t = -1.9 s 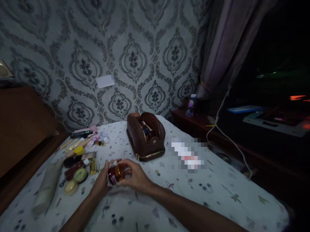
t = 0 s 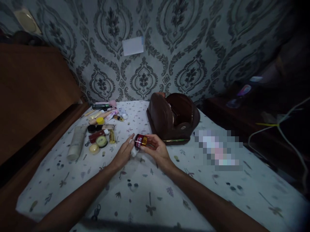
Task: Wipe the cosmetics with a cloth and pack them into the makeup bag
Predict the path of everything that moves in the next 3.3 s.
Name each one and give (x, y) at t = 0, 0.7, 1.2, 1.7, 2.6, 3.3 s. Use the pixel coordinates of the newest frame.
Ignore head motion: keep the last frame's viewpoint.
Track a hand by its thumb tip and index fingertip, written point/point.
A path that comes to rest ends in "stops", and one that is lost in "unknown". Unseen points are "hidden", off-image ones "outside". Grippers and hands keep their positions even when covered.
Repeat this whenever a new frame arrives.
red jar with gold lid: (141, 141) (146, 139) (144, 139) (142, 145) (142, 150) (140, 146)
small white cloth: (134, 150) (142, 139) (135, 146) (138, 140) (134, 150) (132, 146)
left hand: (134, 139)/(136, 133) (139, 150)/(146, 141) (135, 144)/(137, 132) (134, 143)/(142, 137) (145, 155)/(143, 142) (136, 147)/(138, 138)
right hand: (140, 147)/(144, 137) (145, 142)/(147, 141) (151, 138)/(144, 138) (142, 147)/(146, 131) (139, 157)/(144, 132) (140, 155)/(144, 133)

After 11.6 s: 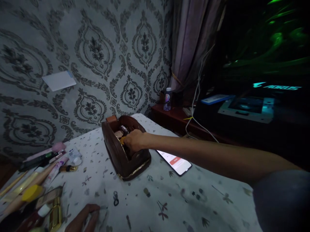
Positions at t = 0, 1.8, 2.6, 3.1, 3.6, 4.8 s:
small white cloth: hidden hidden (86, 222) hidden hidden (70, 218)
pink round jar: (59, 148) (59, 148) (59, 148) (59, 148) (60, 146) (90, 212)

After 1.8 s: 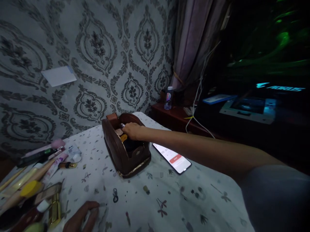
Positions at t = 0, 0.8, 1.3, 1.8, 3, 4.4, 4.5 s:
small white cloth: hidden (86, 218) hidden hidden (69, 214) (76, 213) (77, 214)
pink round jar: (58, 145) (58, 145) (58, 145) (59, 143) (90, 208) (91, 208) (93, 208)

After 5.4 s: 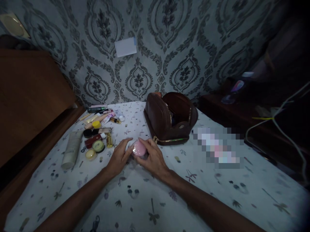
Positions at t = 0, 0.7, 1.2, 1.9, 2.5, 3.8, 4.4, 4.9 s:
small white cloth: (131, 149) (131, 153) (111, 131) (123, 135) (134, 137) stops
pink round jar: (139, 149) (139, 150) (140, 148) (139, 148) (137, 157) stops
small jar with yellow lid: (96, 124) (96, 124) (96, 124) (116, 130) (137, 136) (139, 141) stops
left hand: (133, 146)/(135, 140) (135, 151)/(135, 157) (112, 130)/(114, 129) (105, 119)/(102, 117) (141, 138)/(139, 135) (139, 130)/(139, 135) stops
right hand: (137, 154)/(136, 140) (136, 155)/(136, 145) (137, 153)/(139, 140) (137, 154)/(138, 140) (141, 152)/(140, 143) (144, 149)/(140, 138) (178, 115)/(169, 112) (177, 123)/(170, 121)

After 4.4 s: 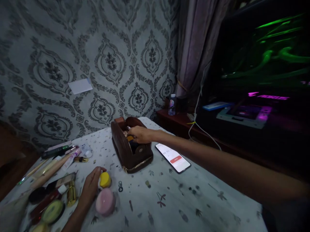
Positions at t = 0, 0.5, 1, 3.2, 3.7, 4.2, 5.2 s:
small white cloth: (100, 180) (101, 179) (100, 180) (95, 179) (99, 174) (100, 179) (96, 184)
small jar with yellow lid: (105, 180) (106, 178) (105, 179) (103, 179) (104, 178) (105, 178) (102, 156)
left hand: (102, 167)/(105, 172) (103, 167)/(105, 172) (103, 167)/(105, 173) (95, 167)/(100, 167) (101, 174)/(105, 164) (104, 166)/(108, 164) (101, 167)/(100, 176)
right hand: (135, 140)/(128, 139) (138, 146)/(133, 145) (139, 146)/(134, 144) (126, 136)/(126, 139) (104, 186)/(105, 180) (102, 190)/(104, 181) (103, 166)/(99, 150)

